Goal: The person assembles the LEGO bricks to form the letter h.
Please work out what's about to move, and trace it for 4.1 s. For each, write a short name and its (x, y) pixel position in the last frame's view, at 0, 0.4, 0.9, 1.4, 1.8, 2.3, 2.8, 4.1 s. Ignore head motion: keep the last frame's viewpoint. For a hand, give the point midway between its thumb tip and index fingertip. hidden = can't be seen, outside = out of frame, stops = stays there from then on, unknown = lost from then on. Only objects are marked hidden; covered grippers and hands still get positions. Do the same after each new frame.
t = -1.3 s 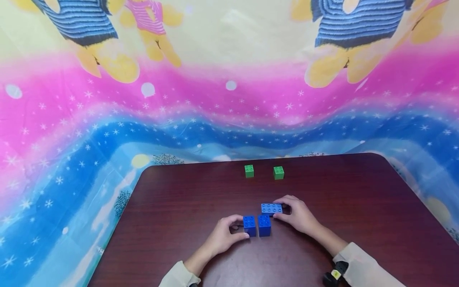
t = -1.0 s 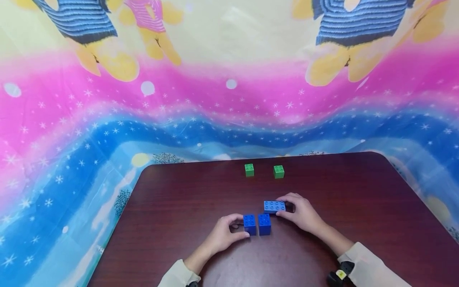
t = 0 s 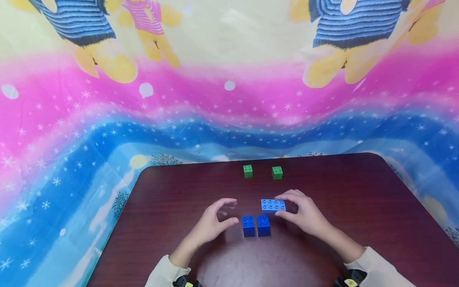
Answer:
light blue 2x4 brick: (273, 205) (266, 208) (259, 211) (256, 213) (253, 214) (252, 216) stops
left hand: (240, 212) (247, 212) (249, 212) (251, 215) (248, 216) (247, 219) stops
right hand: (277, 207) (270, 210) (263, 213) (260, 215) (262, 215) (260, 217) (259, 220) (262, 221)

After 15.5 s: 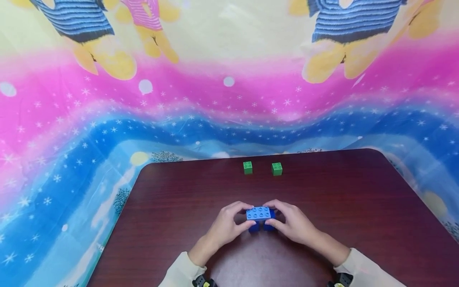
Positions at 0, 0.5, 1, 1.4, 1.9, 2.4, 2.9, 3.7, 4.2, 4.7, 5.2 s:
left hand: (258, 216) (258, 216) (258, 216) (258, 217) (259, 218) (258, 218) (258, 218) (251, 207) (239, 186) (243, 169) (249, 164)

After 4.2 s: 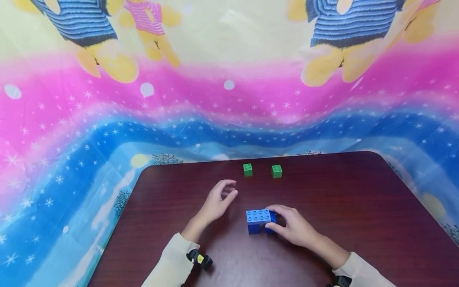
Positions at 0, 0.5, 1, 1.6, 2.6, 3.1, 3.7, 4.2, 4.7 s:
green square brick: (247, 170) (247, 170) (248, 169) (248, 169) (246, 172) (245, 179) (246, 191) (250, 207) (251, 212)
left hand: (239, 188) (243, 171) (249, 165) (251, 167) (249, 170) (248, 178) (250, 190) (254, 207) (256, 212)

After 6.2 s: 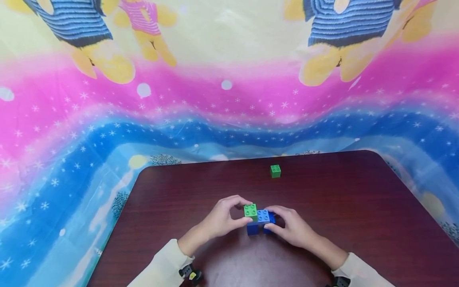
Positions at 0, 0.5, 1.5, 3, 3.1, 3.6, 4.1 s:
right hand: (266, 219) (266, 219) (266, 218) (291, 173) (289, 172) (284, 172) (280, 171)

